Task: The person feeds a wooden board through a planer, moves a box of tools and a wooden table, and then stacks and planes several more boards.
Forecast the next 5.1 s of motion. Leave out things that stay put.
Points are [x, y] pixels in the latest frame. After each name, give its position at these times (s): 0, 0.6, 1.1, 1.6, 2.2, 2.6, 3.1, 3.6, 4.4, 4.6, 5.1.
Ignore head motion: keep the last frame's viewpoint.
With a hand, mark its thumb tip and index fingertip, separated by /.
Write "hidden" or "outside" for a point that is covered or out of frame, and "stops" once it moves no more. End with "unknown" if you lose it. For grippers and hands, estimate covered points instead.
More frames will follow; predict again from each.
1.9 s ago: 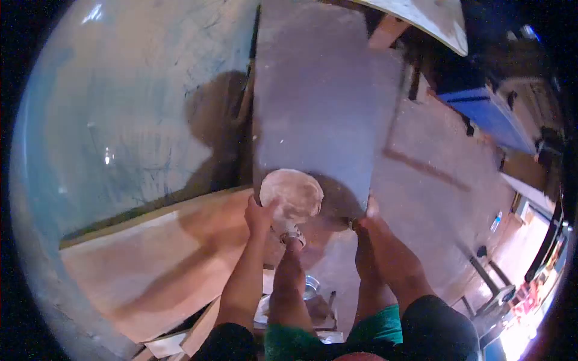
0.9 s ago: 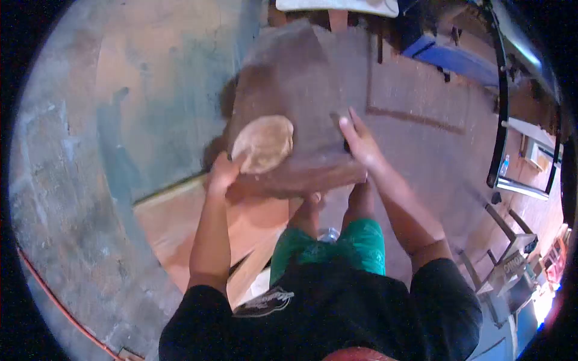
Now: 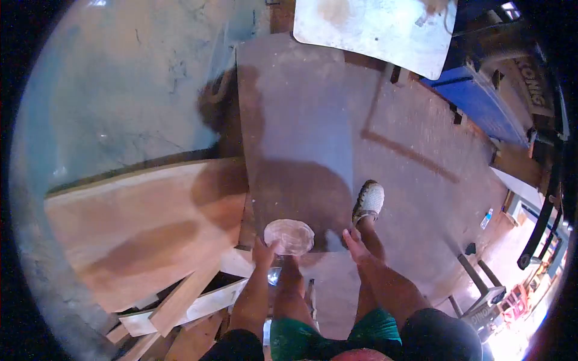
tall brown wooden box: [296, 144] [297, 147] [287, 146] [282, 144] [286, 159] [290, 184] [268, 289] outside stops
round beige sanding disc: [289, 237] [290, 237] [310, 226] [313, 231] [318, 251] [321, 266] [179, 343] [202, 344] outside stops
round wooden lid: hidden hidden hidden hidden hidden [197, 188] [197, 188] [260, 317] [266, 354] [270, 357] outside
left hand: [279, 242]/[256, 233] [274, 243]/[265, 236] [303, 237]/[298, 241] [304, 240]/[298, 242] [309, 259]/[306, 259] [303, 275]/[304, 272] [185, 354]/[176, 341] [191, 356]/[189, 343] outside stops
right hand: [345, 230]/[346, 222] [335, 195]/[350, 172] [259, 70]/[260, 49] [251, 71]/[252, 45] [225, 104]/[234, 72] [240, 293]/[211, 257] outside [242, 321]/[229, 298] [243, 360]/[233, 351] outside/[232, 352] outside/[237, 358]

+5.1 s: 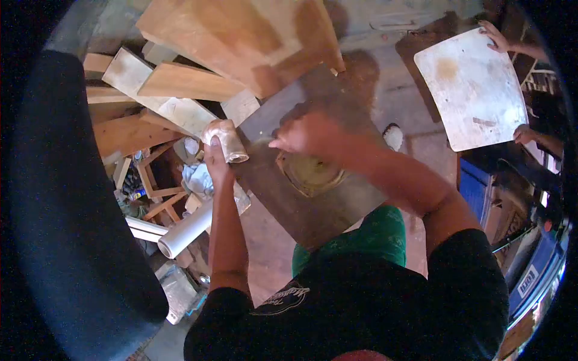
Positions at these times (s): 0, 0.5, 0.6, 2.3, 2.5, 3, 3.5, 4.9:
tall brown wooden box: [309, 161] [314, 160] [314, 163] [271, 121] [300, 120] stops
round beige sanding disc: [226, 141] [221, 144] [222, 142] [275, 126] stops
cardboard box of tools: hidden hidden hidden hidden hidden hidden outside [308, 351]
left hand: [214, 138]/[217, 130] [206, 139]/[215, 133] [209, 146]/[220, 130] [198, 121]/[199, 117] [253, 111]/[251, 97] [342, 186]/[343, 174] [350, 189]/[359, 176] [321, 342]/[324, 337]
right hand: [277, 147]/[290, 142] [377, 130]/[371, 131] [378, 140]/[369, 148] [376, 149]/[371, 153] [423, 142]/[420, 135] [411, 281]/[420, 269] [339, 332]/[344, 329] [296, 340]/[294, 335]

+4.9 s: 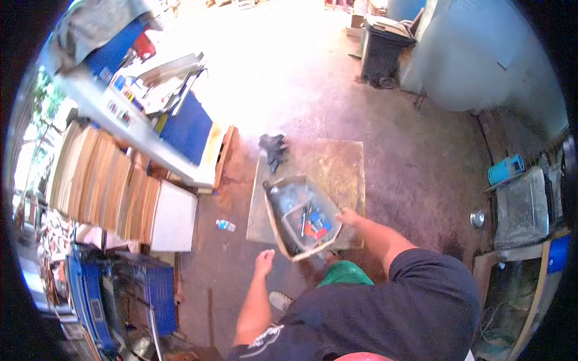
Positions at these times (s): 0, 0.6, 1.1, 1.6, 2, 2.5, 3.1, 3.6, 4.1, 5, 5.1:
cardboard box of tools: [303, 217] [306, 217] [313, 230] [315, 234] [319, 232] [280, 278] [249, 316] [257, 305] [282, 292] [381, 275] [384, 273]
small white-topped wooden table: outside outside outside outside outside outside outside [243, 307] [271, 286] [358, 261] [359, 261]
left hand: [272, 252]/[270, 254] [299, 260]/[299, 266] [339, 250]/[343, 253] [354, 244]/[359, 245] [360, 229]/[363, 231] [315, 278]/[320, 275] [271, 314]/[277, 313] [300, 303]/[300, 298] [331, 308]/[330, 305] [409, 287]/[406, 288] [412, 284]/[409, 285]
right hand: [333, 216]/[339, 216] [335, 210]/[333, 209] [313, 198]/[313, 197] [300, 203]/[300, 194] [300, 202]/[297, 196] [257, 256]/[253, 249] [223, 299]/[224, 295] [219, 279]/[212, 273] [264, 250]/[257, 242] [368, 218]/[362, 214] [367, 216]/[361, 209]

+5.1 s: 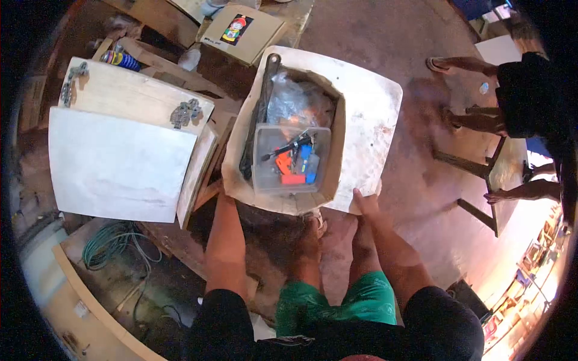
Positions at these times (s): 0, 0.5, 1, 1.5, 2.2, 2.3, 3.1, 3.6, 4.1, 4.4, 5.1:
cardboard box of tools: [287, 135] [275, 145] stops
left hand: [224, 160]/[225, 156] [257, 255]/[254, 244] [326, 239]/[321, 232] [453, 269]/[446, 257] [420, 210]/[409, 207] [422, 192]/[412, 189] [443, 167]/[429, 164] [427, 104]/[419, 104] [413, 106]/[404, 107] [396, 111]/[383, 112] [468, 108]/[456, 107]
right hand: [355, 190]/[363, 191] [358, 229]/[362, 224] [433, 275]/[432, 275] [454, 288]/[451, 295] [475, 268]/[472, 267] [478, 269]/[474, 269] [486, 222]/[482, 224] [498, 210]/[494, 212] [503, 200]/[499, 201] [510, 177]/[507, 179] [503, 166]/[501, 170]

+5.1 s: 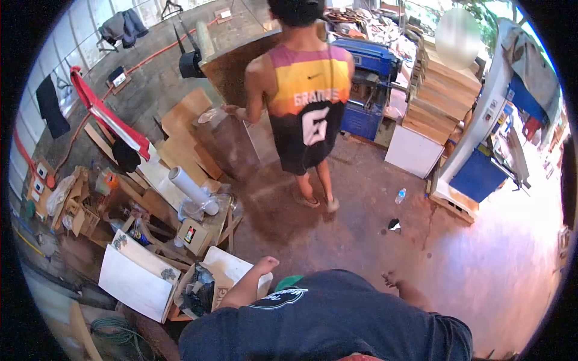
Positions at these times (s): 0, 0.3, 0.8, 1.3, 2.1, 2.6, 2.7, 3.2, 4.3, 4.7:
left hand: [280, 262]/[277, 263] [291, 259]/[288, 259] [292, 220]/[291, 223] [275, 191]/[274, 195] [286, 153]/[283, 158] [282, 137]/[280, 140] [280, 122]/[279, 126] [274, 130]/[274, 133] [283, 124]/[282, 128] [282, 123]/[281, 126]
right hand: [380, 276]/[384, 278] [381, 261]/[384, 265] [377, 225]/[380, 229] [353, 180]/[359, 183] [332, 102]/[333, 103] [336, 103]/[340, 98] [336, 103]/[341, 99] [342, 103]/[343, 102] stops

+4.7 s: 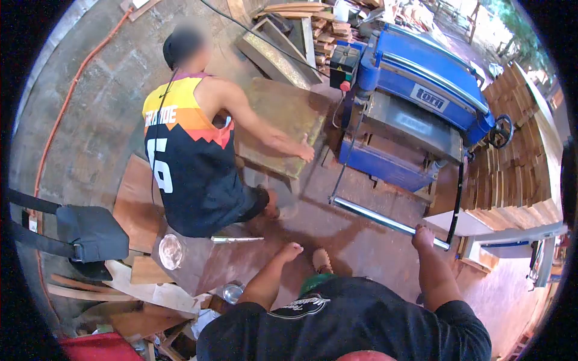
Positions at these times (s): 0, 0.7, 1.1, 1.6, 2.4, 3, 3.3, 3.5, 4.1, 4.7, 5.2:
left hand: [303, 249]/[300, 249] [302, 248]/[300, 247] [303, 247]/[301, 247] [303, 245]/[301, 245] [306, 247]/[303, 246] [305, 250]/[300, 255] [304, 252]/[301, 253] [303, 252]/[301, 253] [312, 258]/[308, 259] [310, 247]/[306, 243] [298, 217]/[297, 212]
right hand: [417, 236]/[418, 231] [415, 238]/[417, 233] [414, 238]/[417, 232] [416, 238]/[417, 232] [418, 237]/[418, 231] [418, 237]/[419, 231] [417, 237]/[418, 230] [417, 236]/[417, 230] [416, 238]/[417, 231] [418, 235]/[417, 231] [405, 236]/[410, 232]

